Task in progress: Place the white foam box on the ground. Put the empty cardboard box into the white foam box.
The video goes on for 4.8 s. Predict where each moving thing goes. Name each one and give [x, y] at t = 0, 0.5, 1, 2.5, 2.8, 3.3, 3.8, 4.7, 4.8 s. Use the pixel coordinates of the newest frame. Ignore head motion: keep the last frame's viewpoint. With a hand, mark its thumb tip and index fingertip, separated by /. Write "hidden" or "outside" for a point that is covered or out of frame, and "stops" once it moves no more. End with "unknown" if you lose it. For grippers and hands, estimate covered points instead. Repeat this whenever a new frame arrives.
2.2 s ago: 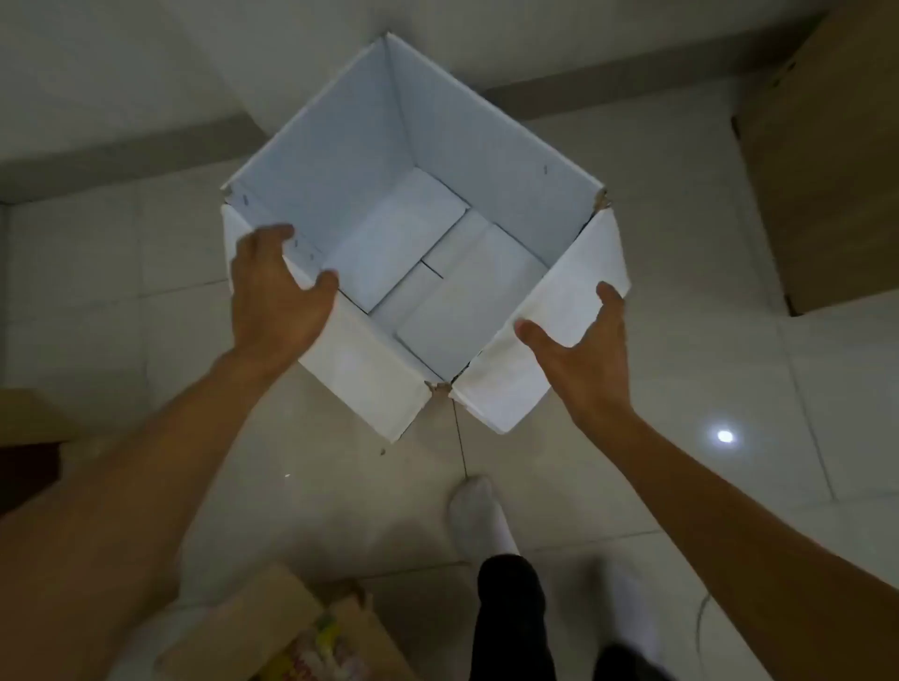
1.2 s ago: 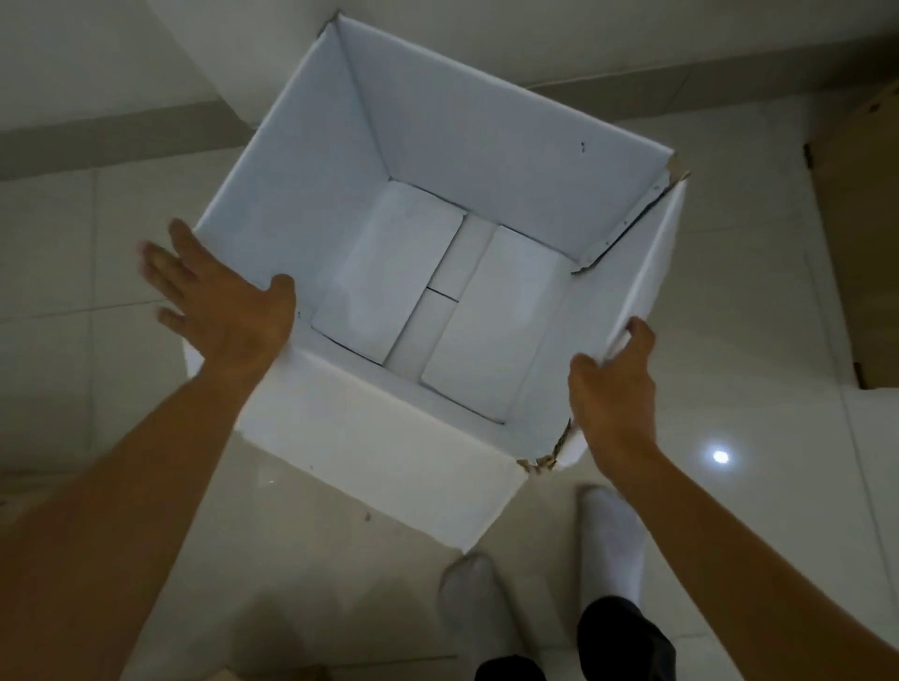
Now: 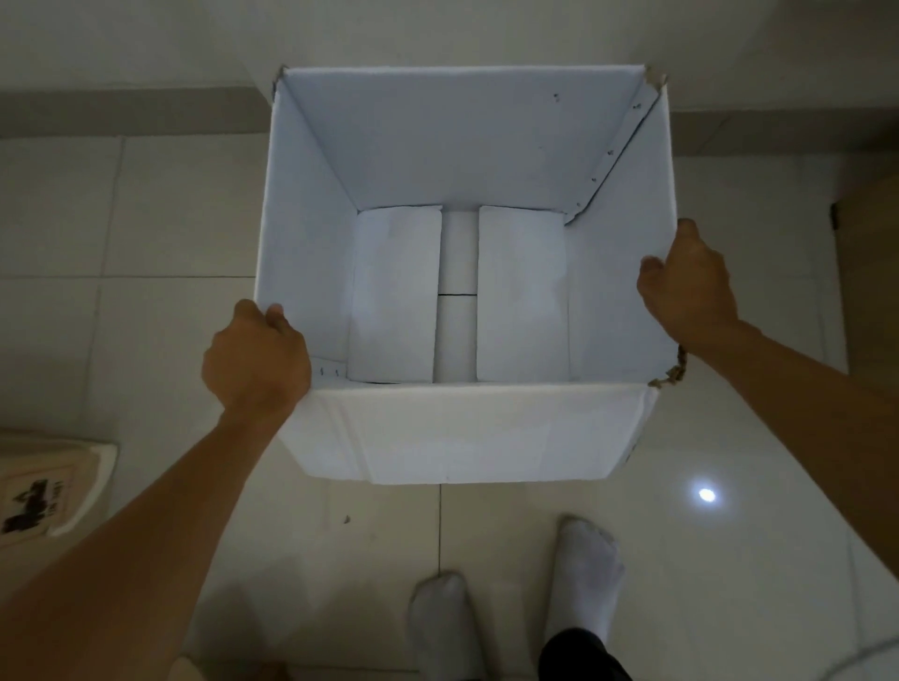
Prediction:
large white box: [464, 274] [460, 275] [469, 220] stops
plain brown cardboard box: [42, 498] [42, 498] [42, 498] [42, 498] [42, 498] [42, 498] [12, 509] [8, 511] [0, 513]
left hand: [265, 302]/[254, 324] [282, 312]/[220, 312] [275, 440]/[200, 391] outside outside outside outside outside outside
right hand: [653, 255]/[665, 242] [626, 275]/[685, 215] [561, 380]/[606, 291] outside outside outside outside outside outside

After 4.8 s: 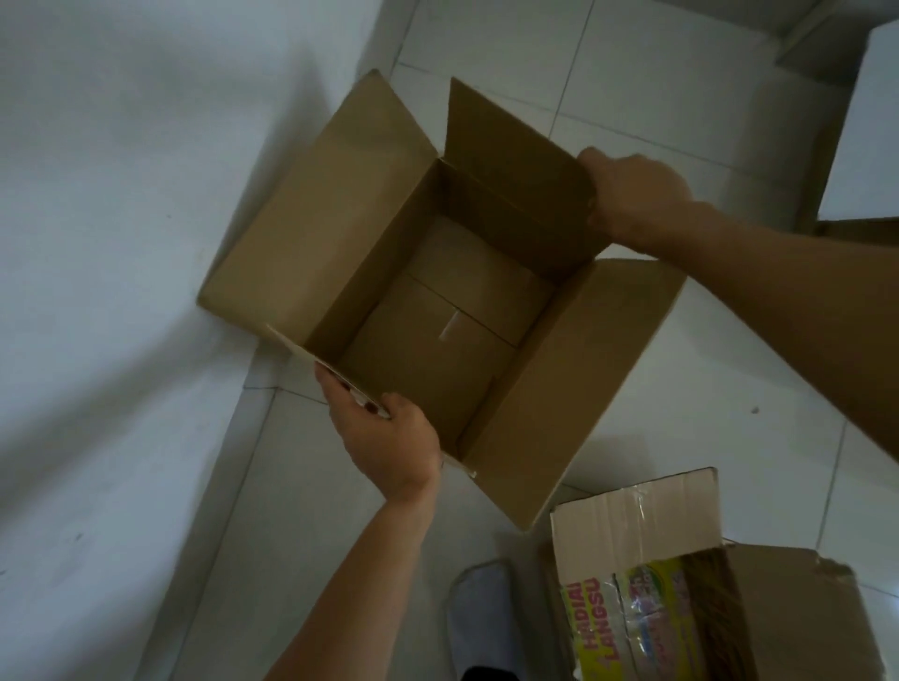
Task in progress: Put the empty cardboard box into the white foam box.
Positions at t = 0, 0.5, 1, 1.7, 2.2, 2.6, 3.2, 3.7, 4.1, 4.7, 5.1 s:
plain brown cardboard box: [438, 302] [462, 292] [460, 303] [436, 302] stops
small cardboard box with yellow printed bottom: [667, 604] [667, 604] [667, 604] [667, 604] [667, 604] [638, 623] [654, 639] [667, 654] [661, 648] [652, 651] [652, 651]
left hand: [384, 398]/[311, 358] [347, 295]/[328, 228] [323, 260]/[319, 245] [418, 403]/[370, 341] outside/[549, 647] outside [659, 679]/outside [760, 651]/[750, 647] [764, 646]/[759, 611] outside/[739, 649] [457, 442]/[408, 396]
right hand: [593, 203]/[585, 165] [637, 330]/[642, 312] [624, 401]/[637, 378] [642, 445]/[682, 419] [838, 663]/[840, 608] outside/[885, 677] outside outside outside outside [731, 505]/[748, 479]

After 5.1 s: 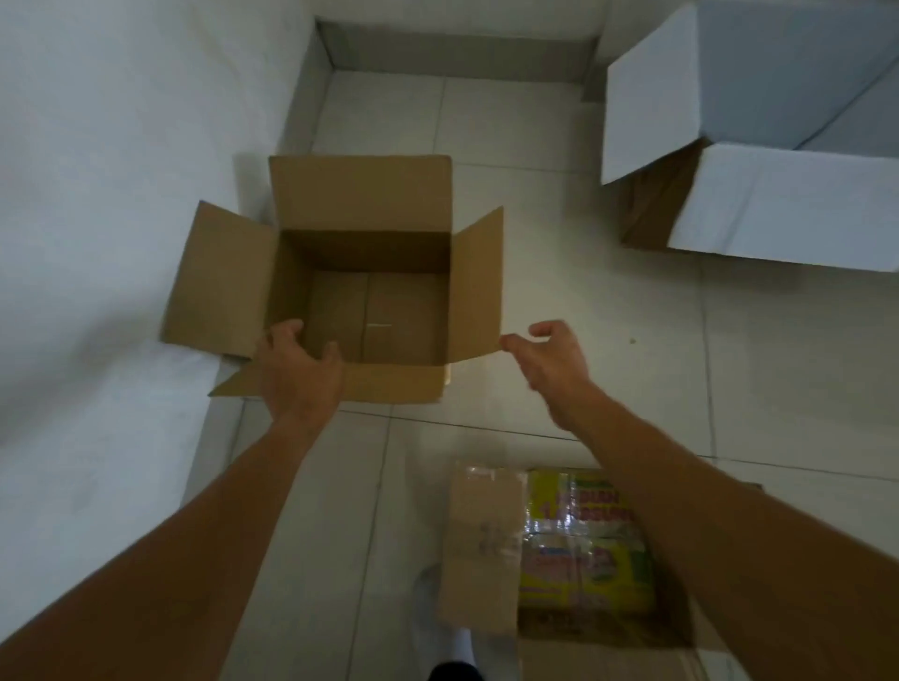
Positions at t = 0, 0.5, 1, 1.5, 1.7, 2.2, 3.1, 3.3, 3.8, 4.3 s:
plain brown cardboard box: [358, 288] [361, 294] [371, 297] [368, 296] [382, 289] [596, 296] outside outside outside outside
left hand: [331, 341]/[295, 319] [233, 319]/[180, 292] [233, 328]/[180, 303] [220, 287]/[221, 295] [227, 287]/[229, 309] [419, 309]/[419, 359] outside outside outside outside
right hand: [498, 334]/[525, 328] [465, 288]/[486, 280] [465, 297]/[473, 299] [464, 296]/[465, 299] [494, 283]/[495, 289] [884, 301]/[863, 315] outside outside outside outside

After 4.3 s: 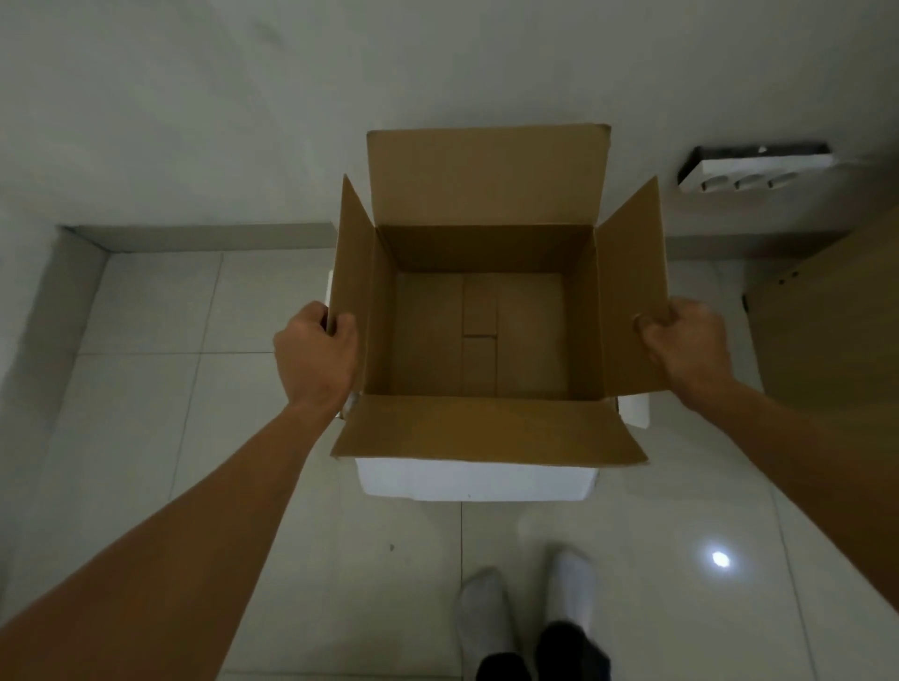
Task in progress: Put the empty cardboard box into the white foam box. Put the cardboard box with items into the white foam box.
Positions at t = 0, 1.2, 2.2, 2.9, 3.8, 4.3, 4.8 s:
plain brown cardboard box: [485, 309] [479, 339] [492, 265] stops
left hand: [336, 315]/[332, 343] [449, 402]/[388, 364] outside outside outside outside outside
right hand: [641, 314]/[639, 330] [586, 396]/[578, 358] [492, 659]/[482, 618] outside outside outside outside

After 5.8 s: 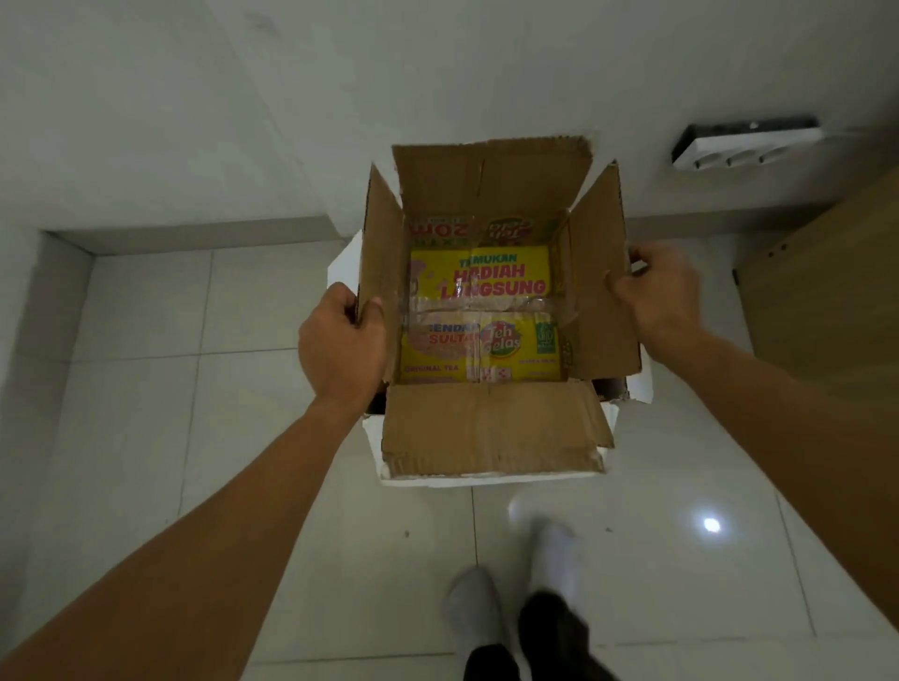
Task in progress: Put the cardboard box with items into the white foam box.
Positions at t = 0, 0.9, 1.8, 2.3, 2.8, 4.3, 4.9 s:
large white box: [485, 477] [485, 477] [485, 477] [485, 477] [485, 477] outside outside
plain brown cardboard box: [489, 251] [489, 251] [489, 251] [489, 251] [489, 251] [645, 238] [676, 233]
small cardboard box with yellow printed bottom: [485, 312] [472, 318] [473, 324] [477, 329] [482, 324] [700, 347] [732, 342]
left hand: [370, 297]/[355, 323] [435, 339]/[424, 330] [491, 379]/[418, 354] [474, 351]/[418, 313] [393, 343]/[354, 298] [615, 367]/[598, 377] [646, 364]/[630, 372]
right hand: [612, 270]/[610, 262] [539, 306]/[540, 285] [482, 273]/[474, 258] [513, 386]/[520, 393] [587, 350]/[587, 310] [841, 354]/[838, 348] [849, 359]/[894, 338]

